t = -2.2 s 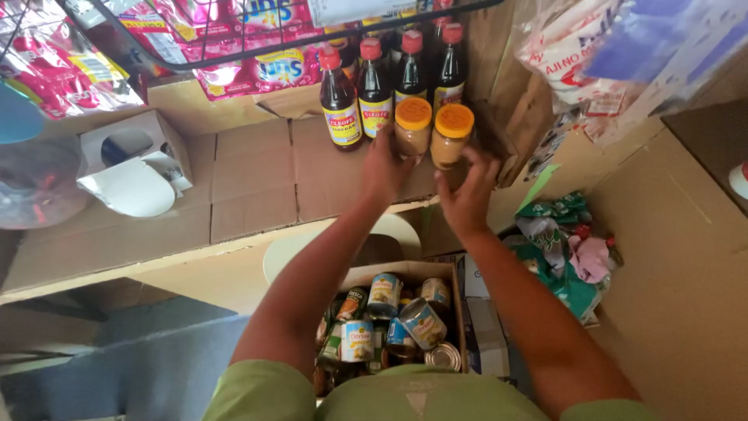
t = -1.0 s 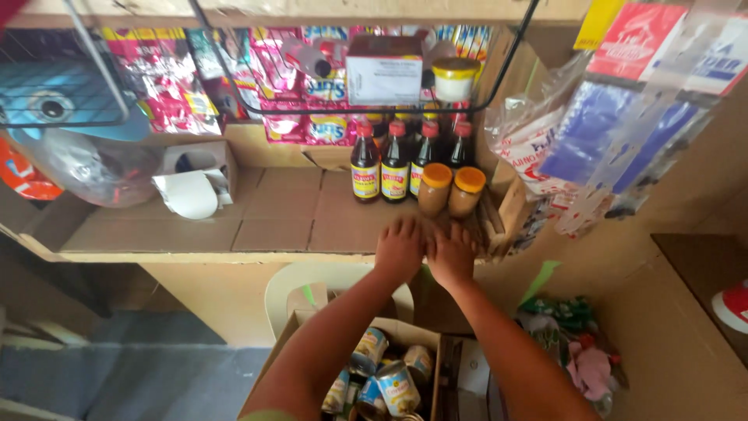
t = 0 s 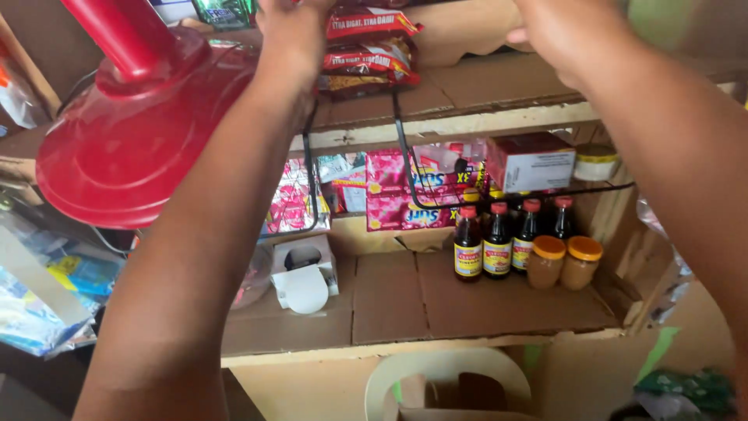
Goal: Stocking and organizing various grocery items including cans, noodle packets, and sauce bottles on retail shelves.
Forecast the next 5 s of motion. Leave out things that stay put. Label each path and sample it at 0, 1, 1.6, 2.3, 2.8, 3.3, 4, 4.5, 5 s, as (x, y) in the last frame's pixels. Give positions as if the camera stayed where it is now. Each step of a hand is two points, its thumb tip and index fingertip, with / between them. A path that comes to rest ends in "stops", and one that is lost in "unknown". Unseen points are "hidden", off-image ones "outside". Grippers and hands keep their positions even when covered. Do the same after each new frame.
red Xtra Big noodle packet: (362, 84) (369, 49) (382, 66) (458, 264) outside outside outside outside outside
red Xtra Big noodle packet: hidden outside hidden hidden (505, 320) (450, 390) (458, 403) (482, 413) (482, 413)
red Xtra Big noodle packet: (368, 23) outside (433, 29) (463, 175) (498, 344) outside outside outside outside
red Xtra Big noodle packet: (368, 58) (370, 22) (413, 51) (455, 205) (507, 397) outside outside outside outside
blue noodle packet: hidden outside hidden hidden (638, 317) outside outside outside outside
left hand: outside (340, 45)/outside (397, 17)/(390, 27) unknown

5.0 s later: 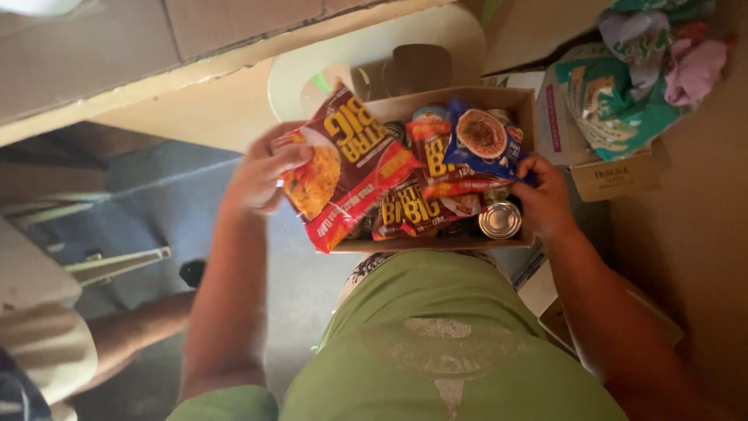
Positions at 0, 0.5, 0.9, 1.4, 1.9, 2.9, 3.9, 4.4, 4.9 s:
red Xtra Big noodle packet: (342, 166) (428, 128) (428, 139) (412, 153) (475, 177) (409, 179) (584, 195) outside hidden
red Xtra Big noodle packet: (450, 161) (450, 161) hidden hidden hidden (569, 245) outside hidden hidden
blue noodle packet: (485, 143) (488, 153) (503, 134) (545, 118) stops
left hand: (306, 153)/(314, 128) (396, 153)/(403, 135) (394, 157)/(399, 146) (374, 169)/(401, 150) (404, 162)/(412, 157) (394, 161)/(385, 135) (528, 178)/(541, 80) outside unknown
right hand: (513, 188)/(521, 178) (482, 188)/(490, 174) (501, 173)/(503, 165) (466, 160)/(463, 151) (507, 187)/(472, 167) (525, 202)/(531, 174) (608, 231)/(616, 184) outside unknown

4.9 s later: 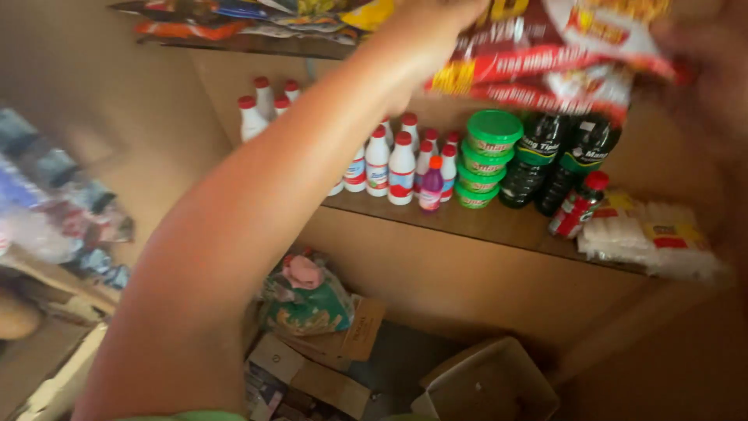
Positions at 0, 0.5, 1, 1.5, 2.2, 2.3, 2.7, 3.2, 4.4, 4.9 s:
red Xtra Big noodle packet: (549, 41) outside outside hidden hidden hidden hidden hidden hidden hidden
red Xtra Big noodle packet: (549, 91) outside outside hidden hidden hidden hidden hidden hidden hidden
red Xtra Big noodle packet: outside outside outside outside outside outside outside outside (425, 236) outside
red Xtra Big noodle packet: outside outside outside outside outside outside outside outside (417, 191) outside
left hand: outside/(473, 2) outside outside (455, 100)/(467, 59) outside outside outside outside (365, 238)/(374, 222) outside
right hand: (658, 23)/outside outside outside (511, 70)/(512, 58) (296, 410)/(282, 395) outside outside outside/(273, 374) (473, 240)/(464, 207) outside

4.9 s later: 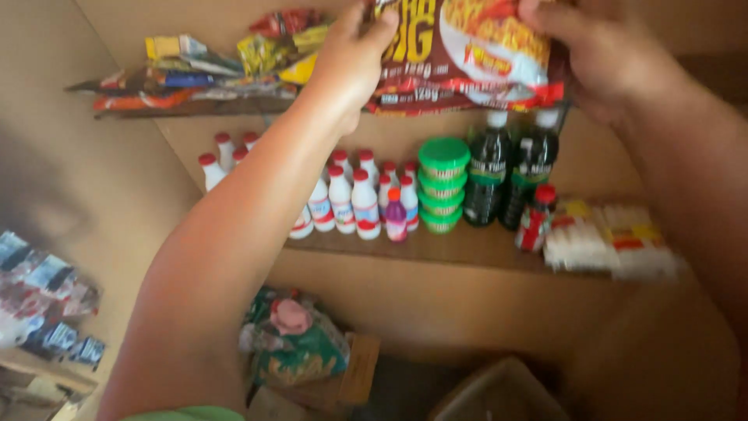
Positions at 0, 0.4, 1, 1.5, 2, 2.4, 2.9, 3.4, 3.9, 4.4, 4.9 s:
red Xtra Big noodle packet: (467, 44) outside (416, 19) hidden hidden hidden hidden hidden hidden hidden outside
red Xtra Big noodle packet: (462, 91) (432, 15) (420, 45) hidden hidden hidden hidden hidden hidden hidden outside
blue noodle packet: outside outside outside outside outside outside outside outside (239, 405) (384, 213) outside
left hand: (392, 14)/(391, 3) outside outside/(365, 6) (347, 132)/(347, 129) (167, 418)/(169, 406) outside outside outside (182, 416)/(182, 418) (339, 216)/(328, 198) outside
right hand: (529, 8)/(508, 2) outside (473, 2)/(467, 25) (408, 145)/(401, 142) outside/(159, 415) outside outside outside (282, 378)/(263, 396) (418, 239)/(439, 193) outside

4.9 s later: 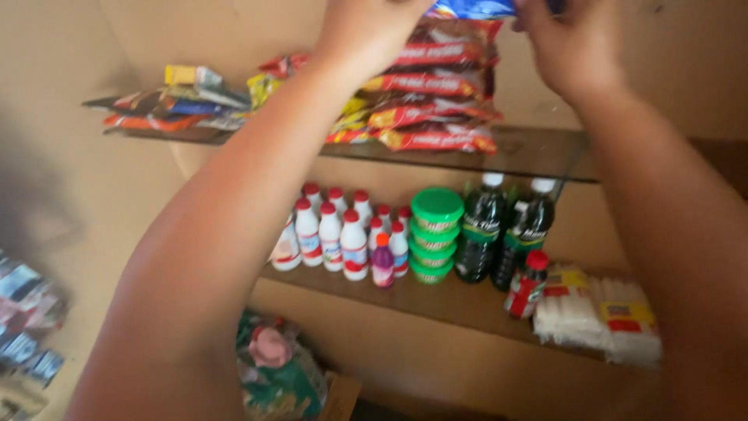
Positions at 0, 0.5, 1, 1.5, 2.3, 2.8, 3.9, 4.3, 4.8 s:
blue noodle packet: (473, 7) outside (435, 40) hidden hidden hidden hidden hidden hidden
left hand: outside outside (407, 42)/(391, 26) (260, 304)/(261, 300) outside outside outside outside outside
right hand: outside outside (472, 46)/(479, 42) (277, 315)/(274, 306) outside outside outside/(9, 378) outside outside

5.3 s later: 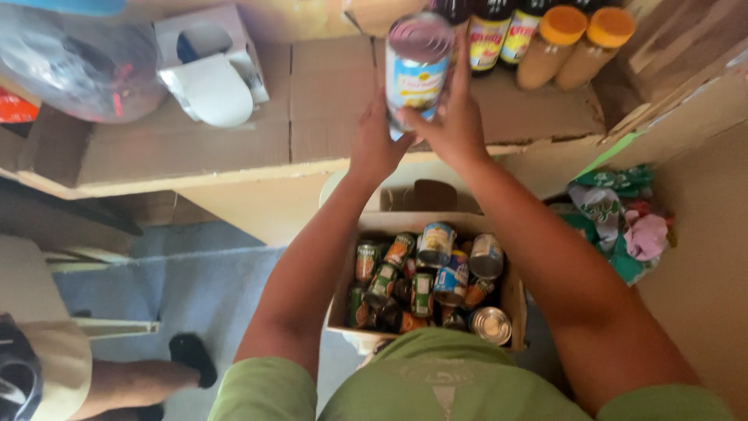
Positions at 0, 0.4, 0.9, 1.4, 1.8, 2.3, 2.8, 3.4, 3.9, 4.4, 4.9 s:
light blue and white Doreen milk can: (404, 117) (392, 83) (411, 54) hidden hidden hidden hidden (387, 57) stops
light blue and white Doreen milk can: (417, 67) (387, 34) (407, 6) hidden hidden hidden hidden hidden (386, 2) stops
light blue and white Doreen milk can: (435, 244) (435, 244) (435, 244) (435, 244) (444, 238) (415, 245) (404, 254) (431, 180) (392, 97) (400, 102) (407, 101)
light blue and white Doreen milk can: (486, 256) (486, 256) (486, 256) (486, 256) (486, 255) (481, 242) (458, 262) (486, 168) (466, 105) (447, 93) (463, 96)
left hand: (416, 134)/(384, 85) (399, 104)/(365, 62) (413, 78)/(378, 31) (425, 159)/(422, 143) (454, 242)/(429, 220) (432, 262)/(399, 244) (422, 264)/(391, 249) (435, 198)/(428, 170) (415, 124)/(370, 86) (412, 132)/(379, 81) (422, 128)/(381, 83)
right hand: (402, 112)/(464, 34) (414, 135)/(417, 110) (421, 137)/(423, 100) (433, 153)/(439, 135) (476, 272)/(485, 243) (450, 255)/(466, 233) (444, 261)/(466, 238) (518, 183)/(478, 176) (473, 125)/(490, 65) (439, 125)/(465, 65) (453, 114)/(478, 80)

